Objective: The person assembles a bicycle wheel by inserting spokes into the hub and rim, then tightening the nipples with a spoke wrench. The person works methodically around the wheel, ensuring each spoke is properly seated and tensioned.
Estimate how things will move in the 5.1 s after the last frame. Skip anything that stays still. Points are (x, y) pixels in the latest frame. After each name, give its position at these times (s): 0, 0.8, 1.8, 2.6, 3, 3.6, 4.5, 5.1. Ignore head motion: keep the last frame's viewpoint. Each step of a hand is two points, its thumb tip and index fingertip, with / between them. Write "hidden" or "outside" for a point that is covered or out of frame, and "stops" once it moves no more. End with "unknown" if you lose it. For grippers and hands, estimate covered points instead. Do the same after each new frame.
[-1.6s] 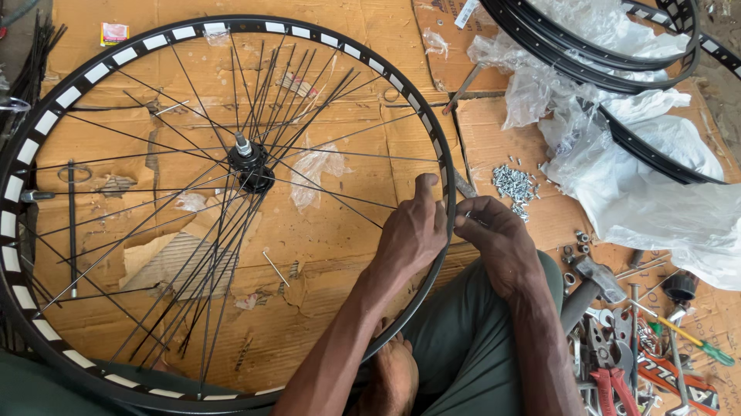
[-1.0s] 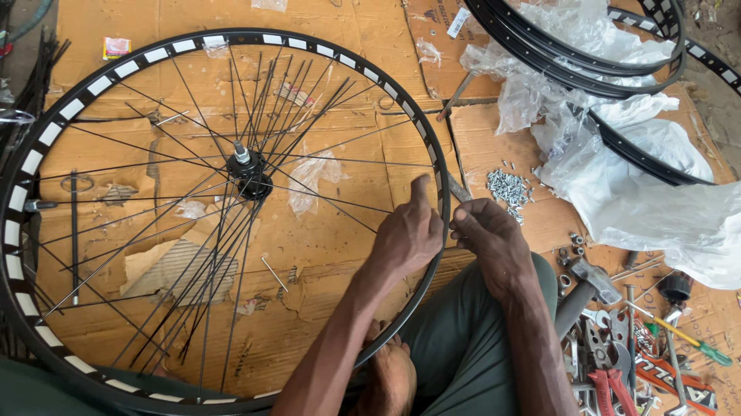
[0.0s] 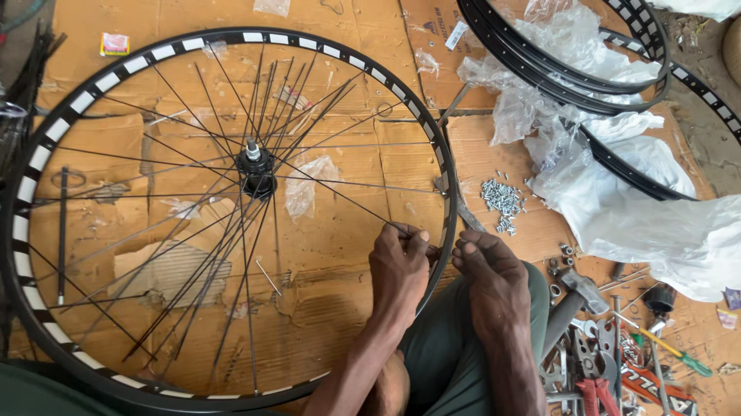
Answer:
black spoked bicycle wheel: (255, 176) (258, 175) (258, 175) (263, 172) (266, 171) (265, 169) (252, 170) (248, 145)
left hand: (424, 228)/(416, 232) (423, 230)/(419, 234) (439, 239)/(431, 203) (435, 244)/(430, 208) (443, 238)/(430, 206) (276, 197)/(254, 176) (276, 229)/(265, 212) (281, 211)/(263, 188)
right hand: (469, 247)/(466, 237) (446, 262)/(451, 255) (449, 261)/(444, 256) (472, 246)/(468, 233) (467, 241)/(464, 246) (444, 263)/(434, 276) (428, 263)/(430, 279) (429, 211)/(436, 232)

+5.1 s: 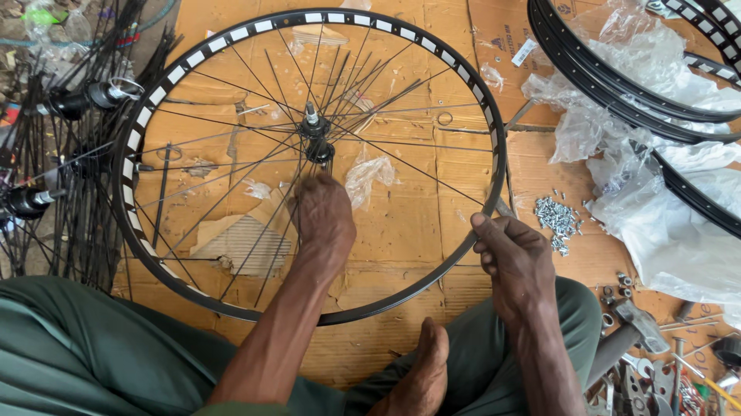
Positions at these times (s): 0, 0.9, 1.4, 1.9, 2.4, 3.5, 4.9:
black spoked bicycle wheel: (316, 140) (318, 139) (317, 130) (319, 141) (321, 141) (329, 158) (329, 157)
left hand: (335, 204)/(321, 181) (310, 172)/(298, 157) (315, 162)/(305, 147) (370, 177)/(345, 174) (359, 164)/(347, 160) (411, 196)/(403, 212) (481, 244)/(484, 227)
right hand: (479, 218)/(483, 239) (477, 234)/(481, 251) (491, 211)/(491, 229) (475, 235)/(476, 254) (474, 237)/(477, 257) (513, 228)/(509, 236) (492, 257)/(493, 251)

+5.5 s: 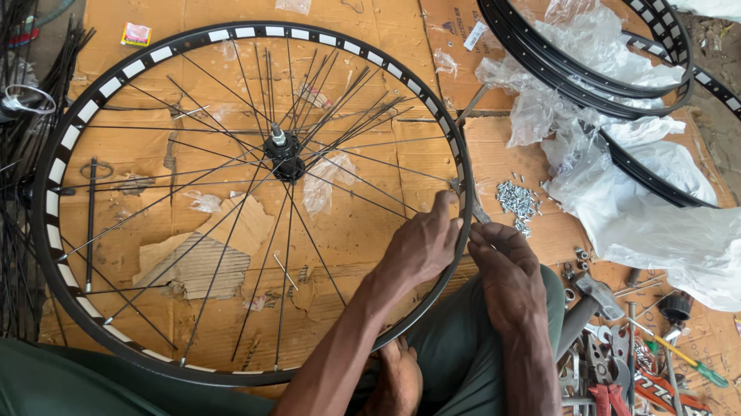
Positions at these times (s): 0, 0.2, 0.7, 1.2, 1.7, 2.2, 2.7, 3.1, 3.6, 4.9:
left hand: (455, 229)/(444, 201) (455, 232)/(447, 194) (447, 212)/(434, 185) (403, 200)/(394, 197) (437, 241)/(434, 250) (425, 233)/(422, 239) (422, 234)/(416, 235) (425, 240)/(415, 235) (420, 230)/(385, 210) (442, 263)/(443, 232)
right hand: (482, 249)/(485, 231) (489, 245)/(490, 228) (485, 233)/(475, 240) (468, 240)/(465, 255) (501, 230)/(484, 230) (461, 275)/(467, 266) (456, 282)/(463, 279) (455, 281)/(464, 280) (451, 278)/(451, 270) (456, 272)/(459, 254)

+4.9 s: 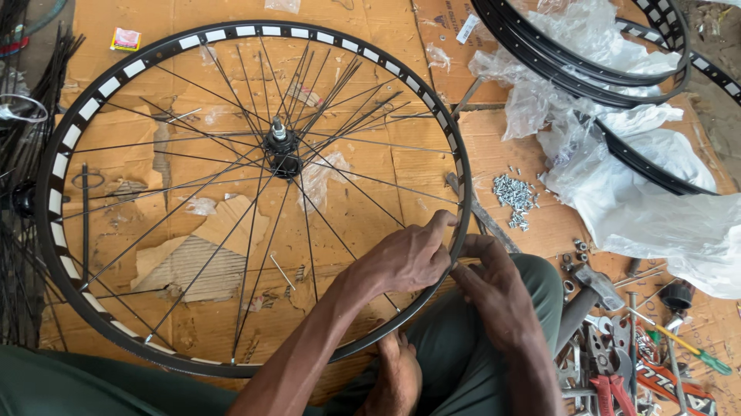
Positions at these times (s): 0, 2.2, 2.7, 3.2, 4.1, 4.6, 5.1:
black spoked bicycle wheel: (282, 154) hidden hidden outside outside (311, 106) (320, 162)
right hand: (455, 268)/(457, 249) (510, 113)/(521, 100) (290, 38)/outside (287, 25)/(302, 14) outside/(335, 2) (302, 118)/(300, 126) (314, 184)/(309, 195)

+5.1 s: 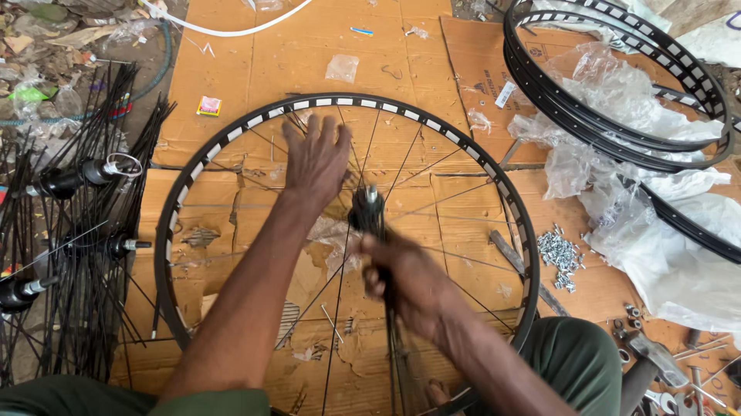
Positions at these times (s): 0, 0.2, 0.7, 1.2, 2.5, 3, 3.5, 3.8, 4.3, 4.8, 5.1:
black spoked bicycle wheel: (367, 213) (364, 216) (362, 211) (363, 211) (359, 201) stops
left hand: (337, 163)/(343, 120) (314, 175)/(318, 120) (365, 153)/(368, 158) (347, 144)/(346, 176) (362, 156)/(354, 155) (353, 190)/(337, 200) (362, 220)/(355, 217) (349, 230)/(340, 216) (337, 205)/(328, 180) (371, 236)/(354, 237) (383, 232)/(350, 219)
right hand: (364, 235)/(357, 244) (387, 324)/(374, 311) (413, 383)/(409, 380) (640, 408)/(660, 404) (397, 297)/(385, 292) (402, 288)/(388, 276) (392, 288)/(390, 283) (397, 286)/(392, 286) (400, 281)/(393, 279) (405, 279)/(398, 283) (395, 288)/(395, 268)

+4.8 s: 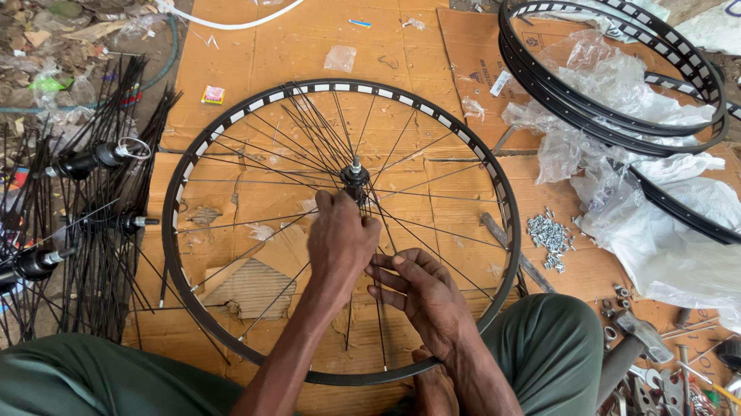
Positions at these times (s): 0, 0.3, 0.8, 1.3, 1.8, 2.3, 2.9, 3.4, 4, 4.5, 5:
small silver spoke nipples: hidden hidden hidden hidden hidden hidden hidden hidden (579, 252) (521, 271) (527, 286)
left hand: (368, 220)/(352, 220) (379, 215)/(347, 203) (369, 222)/(358, 234) (369, 222)/(367, 223) (363, 208)/(364, 208) (380, 211)/(386, 224) (431, 217)/(417, 241) (424, 221)/(395, 225) (454, 260)/(454, 253) (466, 272)/(473, 244) (486, 264)/(485, 251)
right hand: (399, 259)/(393, 263) (390, 267)/(391, 250) (392, 264)/(391, 263) (395, 272)/(393, 257) (386, 293)/(379, 282) (444, 259)/(436, 254) (569, 230)/(570, 219) (556, 239)/(551, 228) (591, 244)/(582, 238) (524, 276)/(521, 265) (509, 289)/(516, 281)

